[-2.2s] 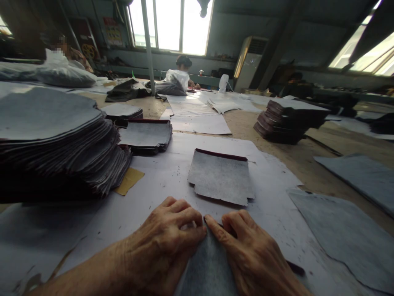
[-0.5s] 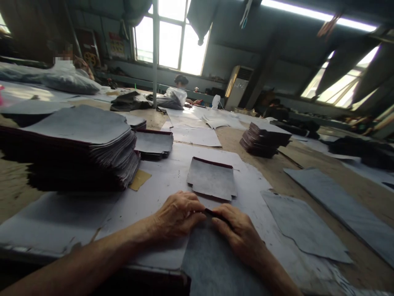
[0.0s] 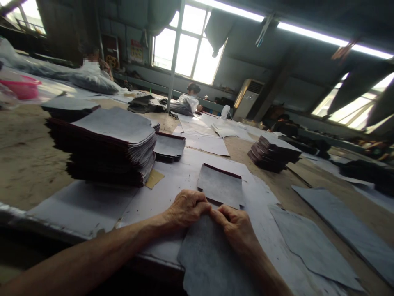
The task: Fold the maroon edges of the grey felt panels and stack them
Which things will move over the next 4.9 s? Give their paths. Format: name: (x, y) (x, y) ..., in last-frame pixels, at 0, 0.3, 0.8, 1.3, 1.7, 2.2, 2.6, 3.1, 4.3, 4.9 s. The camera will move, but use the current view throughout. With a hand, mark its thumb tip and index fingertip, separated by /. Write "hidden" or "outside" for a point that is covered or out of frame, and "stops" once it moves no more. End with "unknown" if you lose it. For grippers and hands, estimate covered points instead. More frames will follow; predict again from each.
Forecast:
grey felt panel with maroon edge: (211, 257) (208, 254) (206, 254) (206, 254) (205, 249) (213, 244) (221, 225) (219, 191) (214, 187) (220, 186)
grey felt panel with maroon edge: (311, 246) (311, 246) (311, 246) (311, 246) (311, 246) (311, 246) (311, 246) (311, 246) (311, 246) (305, 239)
left hand: (210, 203)/(207, 211) (208, 201)/(206, 209) (208, 202)/(206, 210) (208, 202)/(206, 209) (207, 198)/(203, 207) (206, 192)/(201, 201) (210, 191)/(201, 202) (209, 163)/(207, 168) (213, 174)/(208, 163) (242, 192)/(240, 187)
right hand: (212, 208)/(214, 221) (212, 215)/(210, 217) (214, 213)/(211, 217) (214, 214)/(210, 217) (220, 210)/(218, 221) (244, 219)/(243, 229) (255, 212)/(250, 219) (240, 175)/(241, 180) (247, 177)/(248, 175) (300, 249)/(296, 255)

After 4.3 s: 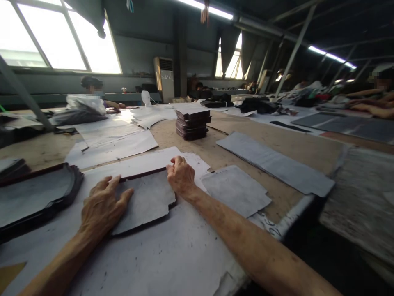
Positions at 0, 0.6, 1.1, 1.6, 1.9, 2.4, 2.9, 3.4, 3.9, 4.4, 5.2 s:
grey felt panel with maroon edge: (236, 188) (233, 186) (199, 227) outside outside outside outside outside outside outside outside
left hand: (128, 187)/(119, 175) (153, 196)/(154, 188) (124, 230)/(129, 214) (101, 291)/(120, 250) (103, 282)/(122, 252) (96, 283)/(121, 267) (97, 292)/(123, 268) (97, 288)/(123, 267) (66, 289)/(100, 259) outside/(102, 272) outside/(97, 274)
right hand: (167, 164)/(170, 160) (229, 206)/(229, 212) unknown

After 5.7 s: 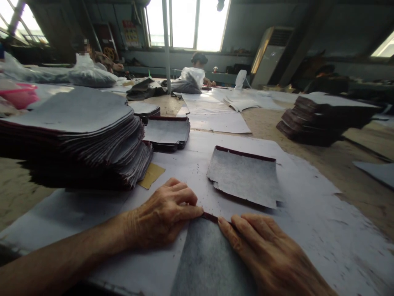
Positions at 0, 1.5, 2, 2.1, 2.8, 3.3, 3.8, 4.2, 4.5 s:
grey felt panel with maroon edge: (211, 263) (212, 266) (246, 287) (246, 287) (261, 287) (263, 288) (263, 288) (260, 287) (259, 288)
left hand: (191, 211)/(206, 215) (179, 218)/(187, 228) (192, 206)/(204, 203) (219, 222)/(236, 217) (276, 249)/(297, 264) (270, 252)/(302, 264) (267, 257)/(298, 261) (267, 243)/(290, 260) (270, 255)/(288, 261)
right hand: (249, 244)/(221, 227) (223, 225)/(199, 212) (358, 290)/(324, 260) outside/(321, 272) outside/(298, 262) outside/(297, 261) outside/(303, 256) (342, 293)/(312, 258) (331, 288)/(314, 261)

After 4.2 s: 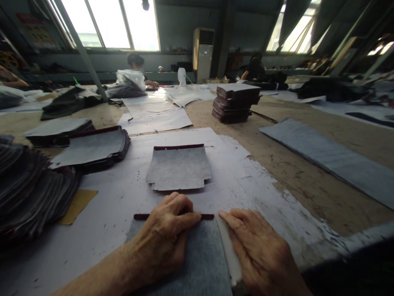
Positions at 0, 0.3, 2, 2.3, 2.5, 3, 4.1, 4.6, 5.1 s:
grey felt panel with maroon edge: (191, 259) (192, 260) (192, 242) (146, 234) (143, 235) (205, 223) (180, 169) (187, 171) (186, 168)
left hand: (189, 220)/(208, 224) (193, 229)/(209, 225) (200, 216)/(203, 220) (205, 215)/(203, 217) (204, 216)/(204, 217) (183, 199)/(186, 203) (156, 146)/(160, 147) (189, 169)/(188, 164) (187, 171)/(187, 164)

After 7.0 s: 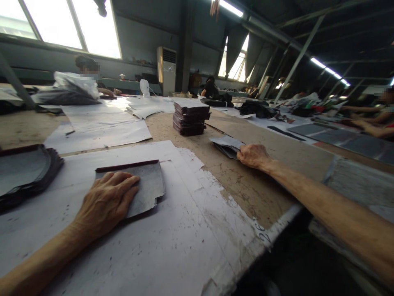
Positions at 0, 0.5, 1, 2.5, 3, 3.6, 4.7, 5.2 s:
long bunch of overlapping grey felt panels: (249, 155) (243, 175) (238, 180) (273, 188) stops
left hand: (137, 189)/(139, 180) (137, 188)/(139, 180) (136, 187)/(139, 180) (136, 186)/(140, 181) (137, 185)/(139, 182) (135, 188)/(141, 186) (167, 200)/(174, 176) (216, 184)/(220, 173)
right hand: (238, 157)/(242, 151) (212, 168)/(215, 162) (211, 161)/(212, 156) (230, 168)/(224, 163) (228, 180)/(222, 176) (220, 189)/(212, 182) (220, 200)/(211, 196) (221, 195)/(213, 187)

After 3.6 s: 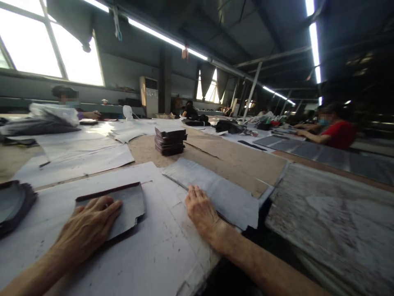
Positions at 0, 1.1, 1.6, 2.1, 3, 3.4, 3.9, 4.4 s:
left hand: (118, 210)/(124, 208) (148, 217)/(154, 194) (189, 196)/(194, 186) (190, 201)/(195, 188) (177, 227)/(185, 208) (177, 227)/(183, 209) (187, 236)/(197, 218) (205, 252)/(222, 239)
right hand: (195, 200)/(189, 195) (197, 211)/(189, 208) (196, 206)/(189, 199) (200, 199)/(193, 185) (185, 203)/(180, 196) (249, 240)/(234, 215) (250, 221)/(242, 221) (238, 222)/(228, 218)

